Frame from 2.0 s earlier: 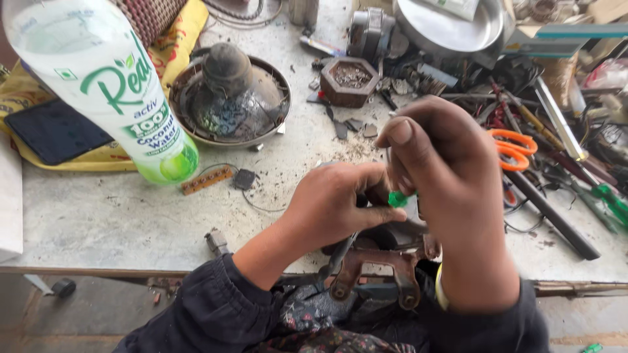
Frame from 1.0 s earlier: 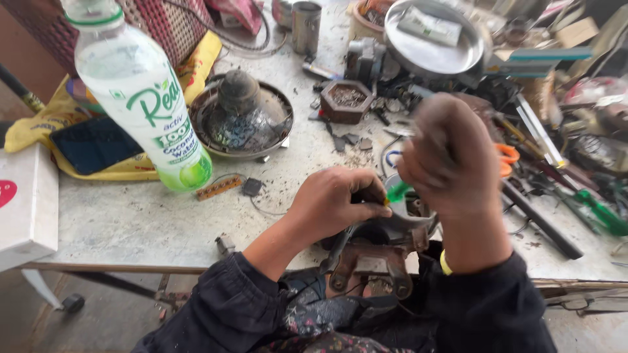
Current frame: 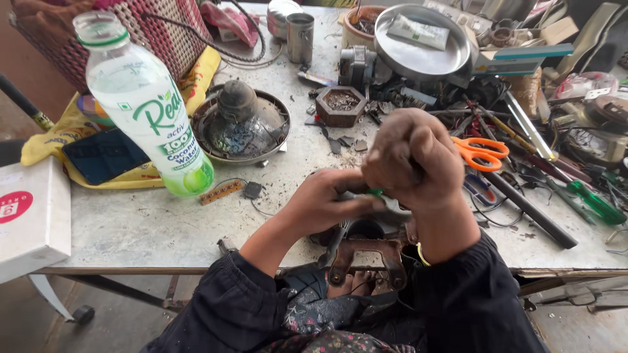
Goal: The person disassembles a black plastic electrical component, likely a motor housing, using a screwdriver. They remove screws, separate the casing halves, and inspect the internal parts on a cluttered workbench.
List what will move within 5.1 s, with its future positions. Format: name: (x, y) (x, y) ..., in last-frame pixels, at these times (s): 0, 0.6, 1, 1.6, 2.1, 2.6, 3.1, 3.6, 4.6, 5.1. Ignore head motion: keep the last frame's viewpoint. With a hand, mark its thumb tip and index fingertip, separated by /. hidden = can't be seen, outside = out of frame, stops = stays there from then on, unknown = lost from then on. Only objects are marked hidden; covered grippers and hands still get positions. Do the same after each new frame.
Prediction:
green-handled screwdriver: (376, 192) (371, 177) (374, 183) (389, 172) (383, 192) (387, 190) (388, 187) (388, 188) (501, 216) (510, 271)
dark twin-pod housing with rusty bracket: (367, 224) (365, 220) (366, 222) (368, 221) (367, 223) (368, 224) (368, 221) (367, 220) (374, 210) (369, 207)
left hand: (381, 207)/(382, 191) (371, 199)/(374, 186) (377, 208)/(376, 192) (384, 207)/(384, 186) (385, 214)/(378, 189) (383, 213)/(383, 191) (381, 210)/(385, 196) (384, 211)/(372, 194) (368, 216)/(372, 203) (368, 211)/(354, 200)
right hand: (407, 133)/(378, 144) (360, 139)/(350, 137) (375, 147)/(361, 132) (385, 174)/(392, 151) (380, 176)/(392, 152) (397, 176)/(405, 152) (404, 175)/(415, 151) (388, 181)/(407, 150) (538, 218)/(584, 206) (534, 265)/(554, 254)

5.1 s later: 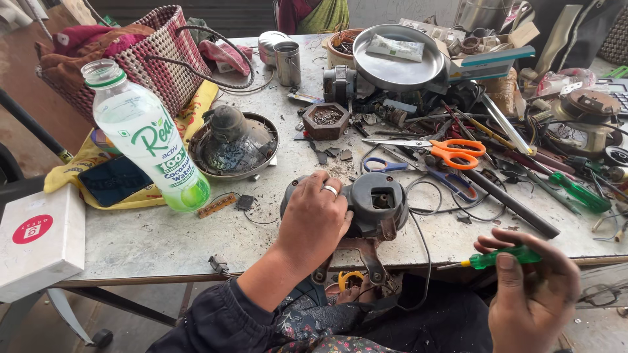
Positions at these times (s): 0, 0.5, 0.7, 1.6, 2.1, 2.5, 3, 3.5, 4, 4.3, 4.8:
green-handled screwdriver: (485, 261) (489, 267) (494, 268) (499, 269) (496, 268) (493, 266) (499, 262) (403, 279) (425, 267) (435, 275) (460, 273)
dark twin-pod housing with rusty bracket: (351, 210) (349, 211) (350, 210) (350, 210) (350, 210) (352, 210) (343, 212) (347, 211) (357, 206) (355, 205) (362, 203)
left hand: (351, 214)/(337, 205) (335, 214)/(340, 211) (337, 215)/(342, 207) (331, 213)/(330, 212) (333, 213)/(336, 209) (344, 217)/(340, 206) (344, 175)/(344, 123) (317, 252)/(334, 182) (330, 229)/(332, 191) (336, 222)/(332, 193) (354, 220)/(334, 176)
right hand: (506, 253)/(524, 241) (504, 261)/(522, 245) (510, 261)/(528, 247) (517, 262)/(535, 245) (513, 260)/(531, 243) (511, 259)/(527, 245) (480, 259)/(483, 243) (379, 283)/(373, 257) (404, 266)/(401, 246) (423, 269)/(426, 241) (435, 272)/(440, 248)

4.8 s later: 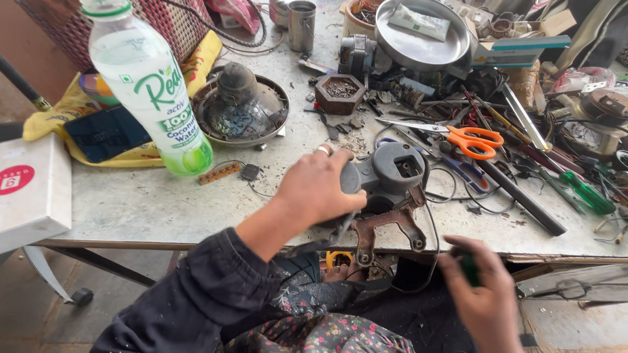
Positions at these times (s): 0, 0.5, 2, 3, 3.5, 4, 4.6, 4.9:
green-handled screwdriver: (466, 263) (422, 272) (491, 200) hidden hidden (524, 186) (508, 187) (508, 184)
dark twin-pod housing with rusty bracket: (373, 184) (367, 192) (372, 223) (385, 216) (386, 216) (382, 215) (379, 214) (375, 215)
left hand: (364, 201)/(346, 154) (350, 201)/(349, 159) (381, 261)/(402, 192) (410, 257)/(420, 187) (413, 261)/(413, 197) (409, 261)/(418, 191) (405, 260)/(413, 191) (398, 262)/(413, 192)
right hand: (440, 260)/(448, 236) (398, 262)/(410, 244) outside/(564, 199) unknown

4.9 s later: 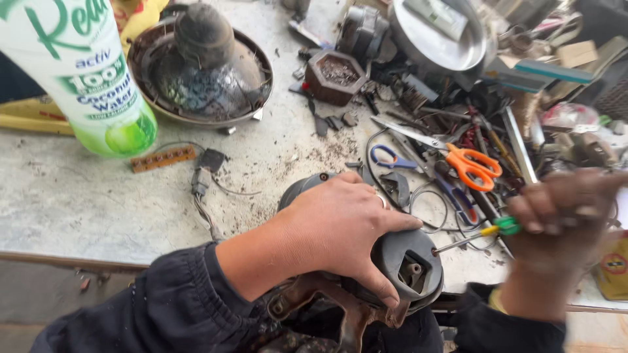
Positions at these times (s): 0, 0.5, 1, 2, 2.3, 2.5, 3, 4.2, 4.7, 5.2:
green-handled screwdriver: (504, 226) (508, 233) (502, 244) (498, 255) (484, 237) (485, 233) (482, 246) hidden (517, 241) (525, 253)
dark twin-pod housing with rusty bracket: (363, 247) (364, 250) (362, 249) (354, 248) (353, 248) (356, 248) (356, 247) (376, 242) (375, 240) (367, 238)
left hand: (385, 313)/(409, 224) (387, 316)/(412, 227) (390, 315)/(412, 225) (452, 254)/(472, 241) (454, 250)/(470, 237) (450, 248)/(463, 233) (448, 260)/(466, 244) (468, 239)/(482, 236) (473, 245)/(490, 242) (459, 245)/(469, 245)
right hand: (620, 167)/(576, 208) (607, 182)/(595, 221) (596, 220)/(598, 248) outside/(570, 208) outside/(584, 210) outside/(586, 196) outside/(563, 244) unknown

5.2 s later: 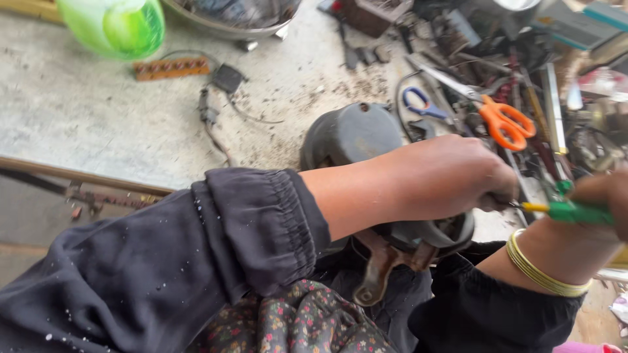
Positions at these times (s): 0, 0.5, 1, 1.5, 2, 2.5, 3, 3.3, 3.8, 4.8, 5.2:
green-handled screwdriver: (567, 211) (539, 190) (554, 207) (550, 184) (548, 200) (546, 191) (526, 212) (558, 188) (527, 214) (525, 181) hidden
left hand: (487, 200)/(498, 201) (480, 207)/(493, 195) (492, 215)/(513, 199) (493, 205)/(507, 191) (513, 215)/(530, 197) (498, 196)/(515, 185) (494, 214)/(504, 195) (494, 202)/(498, 185) (486, 214)/(504, 200) (484, 196)/(498, 182) (417, 246)/(458, 169)
right hand: outside outside/(612, 244) outside outside/(627, 170) outside outside outside outside/(602, 159) outside outside/(616, 191) (494, 251)/(497, 233)

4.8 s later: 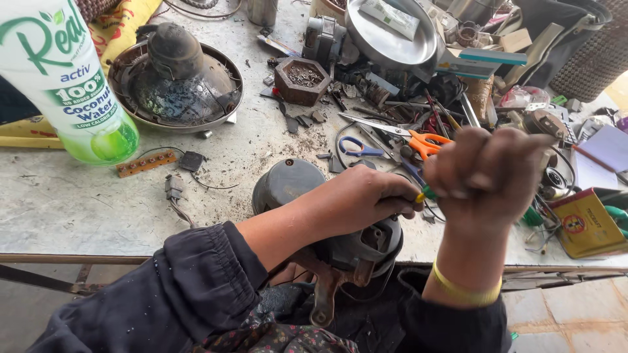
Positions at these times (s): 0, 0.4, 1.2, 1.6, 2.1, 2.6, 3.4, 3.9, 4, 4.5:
dark twin-pod housing with rusty bracket: (328, 222) (322, 220) (325, 197) (326, 190) (326, 183) (327, 186) (324, 177) (322, 169) (321, 170) (299, 167)
black twin-ring plastic cover: hidden hidden hidden (328, 220) (327, 206) (334, 211) (332, 200) (370, 225) (376, 226) (398, 202)
left hand: (411, 212)/(421, 198) (371, 268)/(392, 195) (282, 231)/(313, 151) (284, 243)/(311, 158) (313, 176)/(306, 156) (332, 177)/(310, 170) (312, 149)/(319, 157) (301, 141)/(298, 150) (294, 137)/(293, 151) (249, 147)/(254, 158)
right hand: (544, 155)/(493, 186) (441, 259)/(442, 242) (351, 275)/(367, 245) (374, 210)/(371, 211) (300, 238)/(334, 185) (288, 249)/(338, 194) (284, 230)/(310, 169) (355, 273)/(375, 239) (368, 281)/(380, 251) (409, 253)/(403, 237)

